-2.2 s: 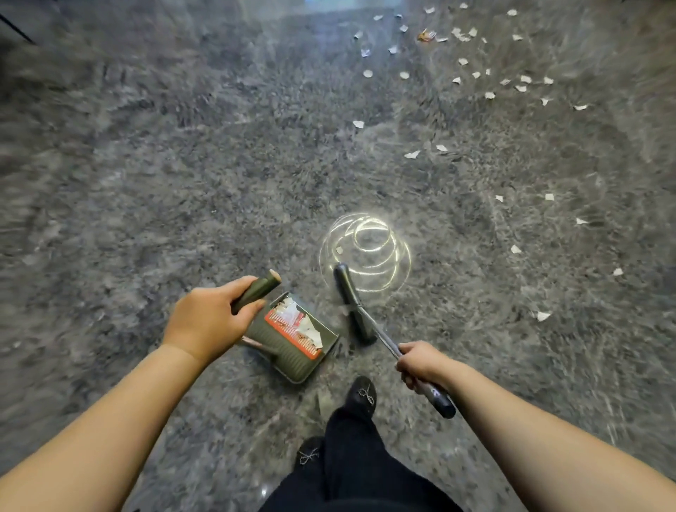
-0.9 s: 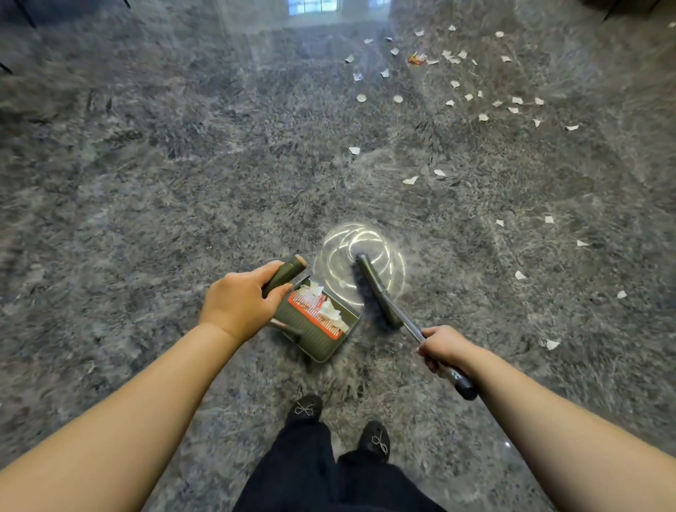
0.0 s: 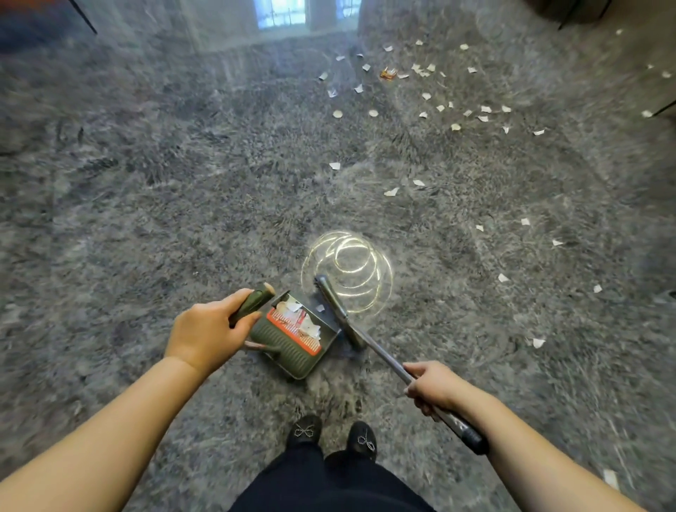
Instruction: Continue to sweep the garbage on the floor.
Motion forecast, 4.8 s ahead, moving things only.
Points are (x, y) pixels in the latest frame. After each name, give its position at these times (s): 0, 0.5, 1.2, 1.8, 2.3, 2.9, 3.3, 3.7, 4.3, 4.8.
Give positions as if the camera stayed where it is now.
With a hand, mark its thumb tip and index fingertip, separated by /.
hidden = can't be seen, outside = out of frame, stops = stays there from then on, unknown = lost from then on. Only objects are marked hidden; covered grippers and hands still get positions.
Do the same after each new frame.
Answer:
green long-handled dustpan with orange comb: (289, 337) (286, 343) (260, 342) (253, 350) (255, 353) (256, 353) (252, 345) (221, 280) (154, 108) (68, 14)
broom with metal handle: (377, 349) (388, 339) (357, 337) (348, 360) (364, 343) (344, 358) (352, 340) (326, 272) (262, 117) (178, 30)
bunch of white paper scraps: (299, 320) (292, 326) (266, 325) (261, 333) (261, 334) (262, 334) (257, 327) (222, 261) (151, 95) (66, 3)
left hand: (255, 316)/(253, 295) (254, 298)/(251, 282) (227, 312)/(225, 292) (232, 316)/(229, 300) (228, 323)/(226, 306) (230, 322)/(227, 304) (208, 332)/(201, 315) (157, 263)/(142, 248) (89, 86)/(73, 80) outside
right hand: (417, 393)/(394, 378) (422, 370)/(413, 371) (406, 373)/(376, 363) (390, 393)/(369, 388) (396, 372)/(399, 380) (388, 386)/(383, 384) (387, 373)/(382, 365) (355, 309)/(346, 300) (287, 135)/(284, 139) (203, 43)/(196, 39)

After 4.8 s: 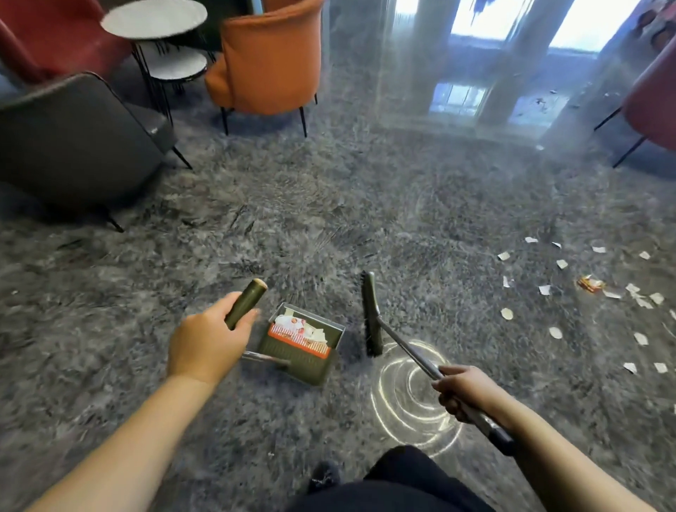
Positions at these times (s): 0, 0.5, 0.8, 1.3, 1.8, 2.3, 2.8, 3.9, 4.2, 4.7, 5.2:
green long-handled dustpan with orange comb: (296, 346) (318, 165) (319, 98) (334, 35) outside outside outside outside outside outside outside
broom with metal handle: (408, 349) (391, 184) (378, 129) (380, 62) (387, 16) outside outside outside outside outside outside
bunch of white paper scraps: (300, 329) (319, 154) (321, 90) (336, 29) outside outside outside outside outside outside outside
left hand: (254, 309)/(245, 292) (288, 139)/(278, 133) (295, 74)/(288, 71) (320, 16)/(315, 15) outside outside outside outside outside outside outside
right hand: (436, 391)/(429, 382) (409, 202)/(403, 199) (395, 141)/(390, 143) (392, 74)/(391, 69) (396, 24)/(395, 21) outside outside outside outside outside outside

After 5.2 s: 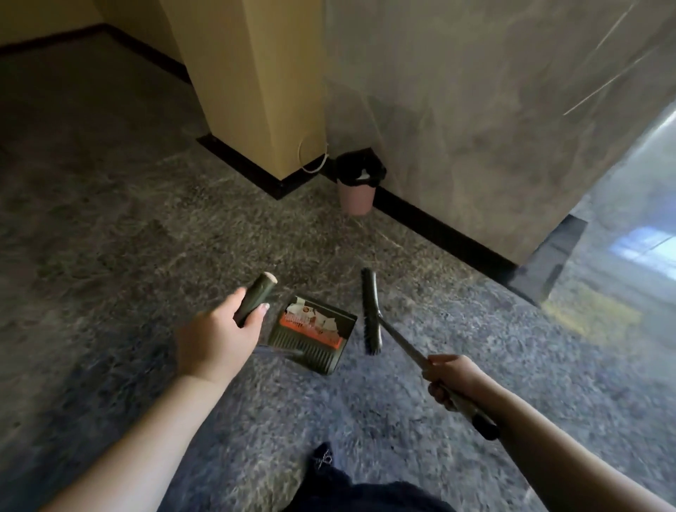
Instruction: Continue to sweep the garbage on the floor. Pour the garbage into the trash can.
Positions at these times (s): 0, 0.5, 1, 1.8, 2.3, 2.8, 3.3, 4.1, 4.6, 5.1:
green long-handled dustpan with orange comb: (307, 337) (324, 167) (333, 76) (376, 39) (390, 39) (394, 34) (393, 33) (393, 41) (409, 44) (415, 46)
broom with metal handle: (404, 344) (391, 198) (392, 120) (413, 85) (416, 85) (417, 86) (415, 86) (419, 88) (435, 93) (442, 94)
bunch of white paper scraps: (313, 319) (319, 225) (331, 153) (350, 139) (354, 143) (359, 144) (360, 144) (361, 147) (361, 150) (360, 153)
left hand: (264, 305)/(248, 293) (291, 135)/(276, 130) (308, 40)/(300, 38) (375, 9)/(375, 8) (397, 18)/(403, 16) (401, 15)/(391, 17) (396, 19)/(396, 13) (399, 26)/(402, 26) (425, 30)/(426, 32) (429, 36)/(430, 38)
right hand: (428, 380)/(429, 379) (408, 219)/(404, 216) (401, 134)/(399, 129) (425, 92)/(421, 94) (427, 91)/(423, 96) (427, 93)/(423, 97) (424, 94)/(420, 94) (429, 97)/(425, 97) (448, 104)/(440, 108) (455, 104)/(445, 105)

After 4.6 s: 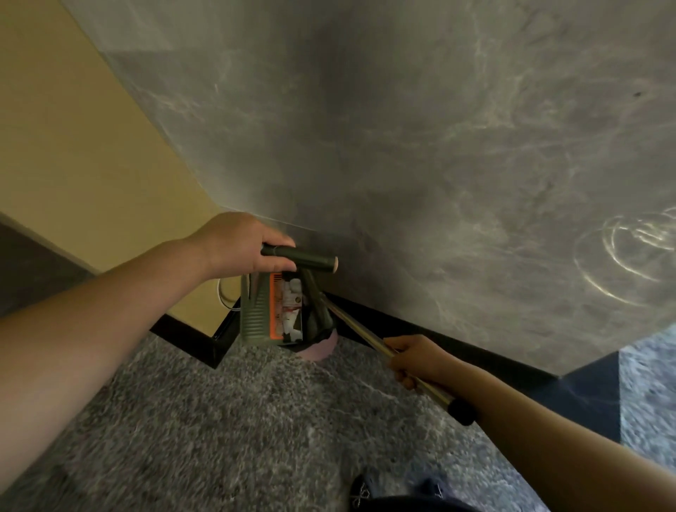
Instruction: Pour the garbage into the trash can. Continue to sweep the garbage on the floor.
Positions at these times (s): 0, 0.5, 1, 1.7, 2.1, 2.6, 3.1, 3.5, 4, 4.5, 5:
green long-handled dustpan with orange comb: (269, 305) (286, 296) (287, 289) (282, 294) (287, 292) (288, 301) (284, 289) (244, 351) outside outside outside
broom with metal handle: (361, 330) (375, 327) (372, 324) (370, 327) (372, 334) (374, 341) (374, 339) (365, 341) (317, 429) outside outside
bunch of white paper scraps: (292, 307) (291, 310) (288, 318) (289, 321) (301, 327) stops
left hand: (292, 263)/(298, 254) (307, 262)/(312, 255) (311, 249)/(316, 244) (320, 262)/(323, 256) (329, 257)/(328, 253) (335, 283)/(332, 275) (308, 243)/(311, 236) (234, 251)/(236, 237) (126, 453)/(124, 434) outside outside
right hand: (396, 366)/(383, 358) (407, 356)/(389, 344) (406, 352)/(386, 339) (398, 356)/(383, 346) (401, 365)/(382, 357) (401, 370)/(384, 358) (404, 371)/(383, 360) (403, 374)/(381, 371) (373, 459)/(359, 447) outside outside

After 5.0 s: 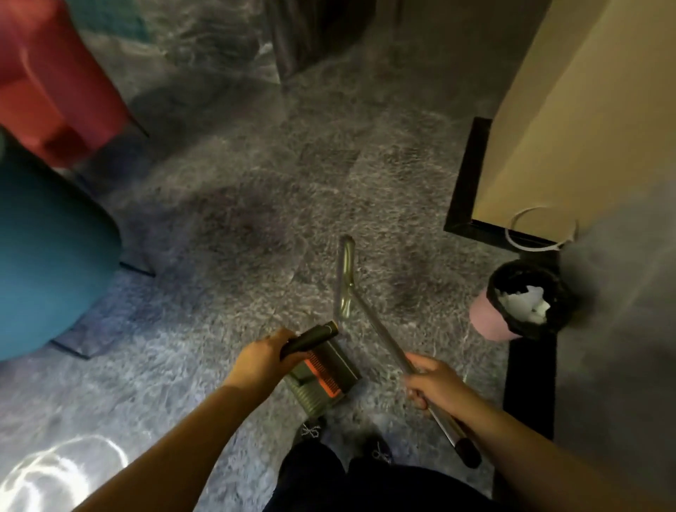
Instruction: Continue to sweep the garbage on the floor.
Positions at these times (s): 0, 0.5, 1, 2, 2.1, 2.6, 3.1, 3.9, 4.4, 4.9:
green long-handled dustpan with orange comb: (319, 376) (307, 392) (174, 441) outside outside outside outside outside outside hidden
broom with metal handle: (381, 331) (342, 355) (240, 388) outside outside outside outside outside outside outside
left hand: (304, 353)/(297, 341) (281, 388)/(272, 385) (146, 469)/(127, 469) outside outside outside outside unknown
right hand: (403, 381)/(401, 352) (367, 394)/(357, 369) (271, 417)/(268, 386) outside outside outside outside outside outside outside

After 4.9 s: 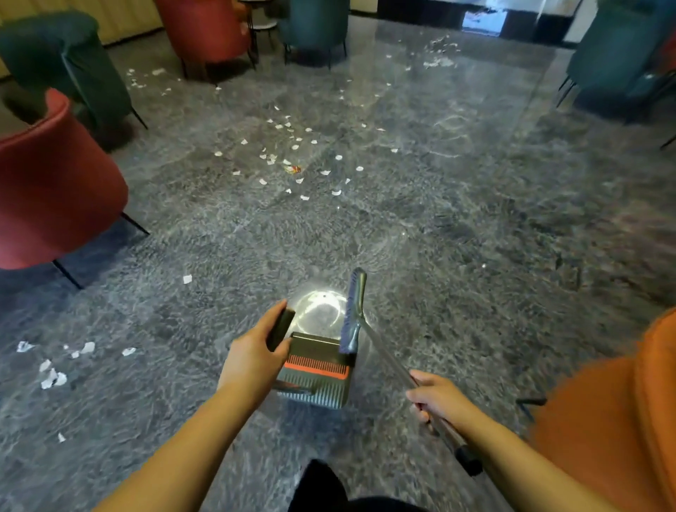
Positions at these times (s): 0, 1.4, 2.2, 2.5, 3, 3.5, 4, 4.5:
green long-handled dustpan with orange comb: (313, 371) (346, 109) (395, 53) (404, 36) (427, 16) outside outside outside
broom with metal handle: (386, 354) (386, 118) (426, 69) (434, 52) (451, 30) (453, 14) outside outside
left hand: (289, 337)/(282, 297) (338, 96)/(336, 81) (385, 43)/(383, 32) (395, 26)/(395, 16) (418, 10)/(419, 1) outside outside outside
right hand: (407, 400)/(399, 382) (393, 131)/(392, 132) (431, 75)/(429, 76) (436, 57)/(435, 62) (453, 34)/(451, 38) (456, 16)/(456, 21) (460, 3)/(459, 5) outside

